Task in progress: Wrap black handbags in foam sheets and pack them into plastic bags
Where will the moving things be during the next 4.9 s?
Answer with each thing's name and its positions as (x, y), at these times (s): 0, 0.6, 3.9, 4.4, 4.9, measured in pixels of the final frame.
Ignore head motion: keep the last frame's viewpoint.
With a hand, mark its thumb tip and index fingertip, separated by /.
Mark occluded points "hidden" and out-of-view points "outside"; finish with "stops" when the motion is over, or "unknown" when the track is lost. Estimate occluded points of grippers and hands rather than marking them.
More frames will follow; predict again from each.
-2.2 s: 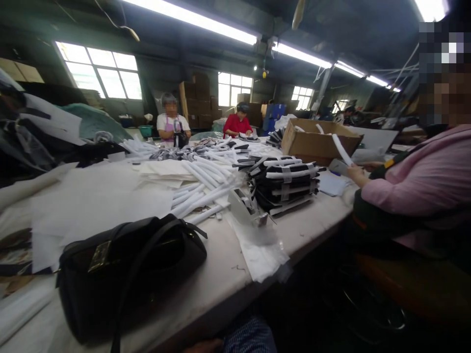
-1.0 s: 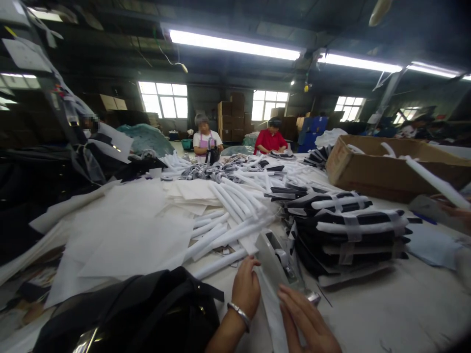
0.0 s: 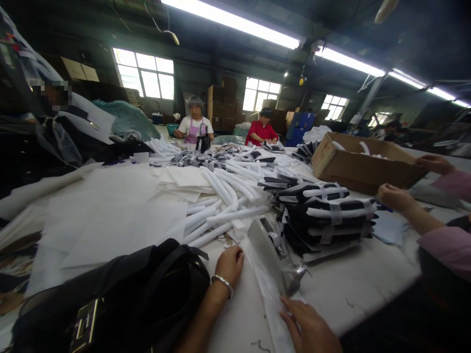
black handbag with strap and gold clasp: (118, 299) (118, 299) hidden hidden (146, 284)
long translucent plastic sleeve: (265, 289) (275, 295) hidden hidden outside
left hand: (245, 252)/(243, 252) (250, 268)/(250, 266) unknown
right hand: (282, 311)/(277, 296) (299, 322)/(284, 295) unknown

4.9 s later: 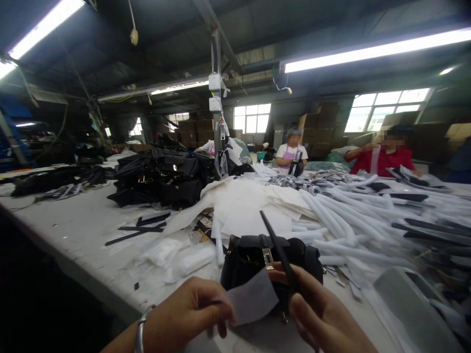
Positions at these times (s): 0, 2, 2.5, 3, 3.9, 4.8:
black handbag with strap and gold clasp: (271, 267) hidden hidden (278, 278) (266, 271) (286, 263)
long translucent plastic sleeve: (249, 300) (215, 329) (219, 339) (207, 338) (131, 229) (214, 222)
left hand: (234, 311)/(235, 329) (227, 305)/(234, 326) (234, 320)/(239, 338) (232, 311)/(228, 325) (221, 186)/(216, 207) (272, 201)/(255, 216)

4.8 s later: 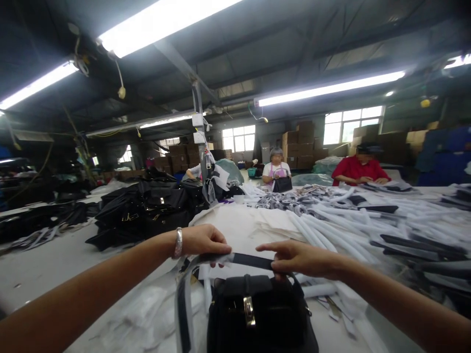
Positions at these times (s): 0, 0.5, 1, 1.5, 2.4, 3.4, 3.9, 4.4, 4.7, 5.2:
black handbag with strap and gold clasp: (259, 316) (267, 319) (269, 330) (268, 332) (255, 329) (222, 321) (221, 316) (235, 321) (243, 319) (229, 312)
long translucent plastic sleeve: (188, 279) (202, 275) (243, 278) (303, 286) (238, 284) (255, 246) (270, 278) (317, 264) (329, 269) (298, 275)
left hand: (242, 249)/(231, 262) (268, 264)/(257, 271) (285, 274)/(275, 280) (310, 283)/(298, 280) (183, 295)/(186, 297) (196, 261)/(200, 262) (198, 260)/(198, 267) (224, 287)/(224, 288) (221, 290)/(227, 271) (210, 270)/(212, 244)
right hand: (267, 264)/(253, 245) (284, 279)/(269, 260) (306, 297)/(290, 273) (303, 292)/(293, 262) (303, 272)/(303, 272) (261, 263)/(254, 223) (239, 253)/(241, 247) (246, 322)/(240, 325) (261, 289)/(264, 297) (248, 280)/(252, 295)

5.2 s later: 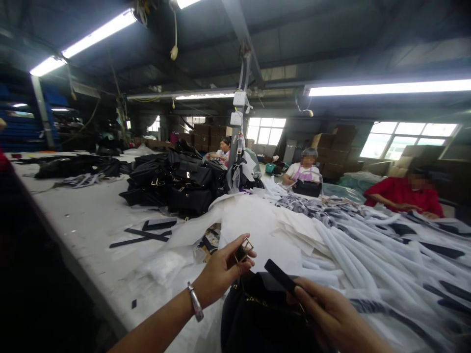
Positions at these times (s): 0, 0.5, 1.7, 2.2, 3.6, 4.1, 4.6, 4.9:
black handbag with strap and gold clasp: (269, 316) (275, 325) (287, 329) (287, 329) (285, 327) (286, 324) (279, 323) (276, 324)
long translucent plastic sleeve: (375, 310) (388, 321) (375, 291) hidden hidden hidden (330, 310) hidden
left hand: (252, 263)/(250, 236) (271, 286)/(274, 255) (286, 268)/(287, 258) (290, 276)/(291, 262) (293, 279)/(293, 264) (292, 278)/(292, 264) (287, 268)/(287, 256) (282, 261)/(282, 259)
right hand: (292, 287)/(289, 303) (273, 269)/(275, 288) (273, 243)/(272, 242) (312, 236)/(303, 241) (316, 248)/(313, 249) (321, 255)/(320, 250) (317, 247)/(315, 244) (295, 253)/(294, 245)

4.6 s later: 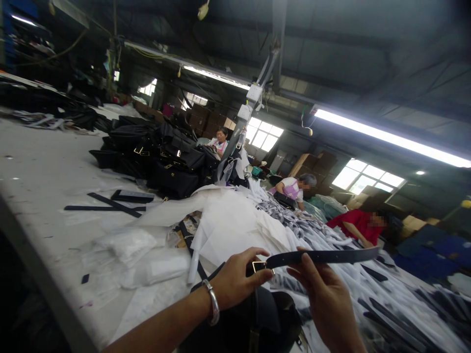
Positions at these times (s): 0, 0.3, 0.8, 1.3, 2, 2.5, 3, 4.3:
black handbag with strap and gold clasp: (252, 322) (249, 322) (246, 320) (245, 321) (249, 323) (255, 335) (258, 331) (257, 329)
long translucent plastic sleeve: (303, 316) hidden hidden hidden hidden hidden (321, 304) (262, 306)
left hand: (272, 271)/(271, 259) (267, 263)/(265, 261) (271, 265)/(264, 265) (272, 276)/(260, 263) (252, 284)/(252, 250) unknown
right hand: (303, 257)/(298, 252) (283, 259)/(280, 250) (281, 254)/(277, 246) (263, 269)/(251, 257) (271, 280)/(256, 267) (234, 271)/(224, 274) (269, 175)/(240, 178) (254, 280)/(250, 259)

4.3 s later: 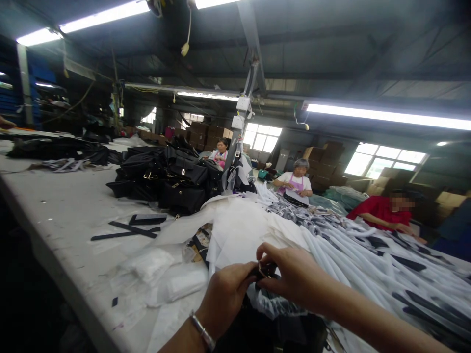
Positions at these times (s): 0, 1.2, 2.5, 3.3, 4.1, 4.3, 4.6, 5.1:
black handbag with strap and gold clasp: (274, 329) (259, 324) (265, 322) (253, 302) (246, 299) (245, 304) stops
long translucent plastic sleeve: (276, 306) (291, 295) hidden hidden hidden hidden hidden hidden
left hand: (257, 275)/(265, 264) (209, 221)/(217, 217) (258, 293)/(260, 276) (237, 282)/(237, 271) (239, 286)/(235, 271) (238, 287)/(234, 271) (241, 287)/(236, 271) (243, 296)/(237, 269)
right hand: (266, 282)/(259, 261) (263, 239)/(243, 231) (276, 291)/(269, 288) (256, 276)/(246, 249) (254, 281)/(243, 265) (257, 293)/(242, 278) (262, 277)/(248, 280) (241, 279)/(236, 274)

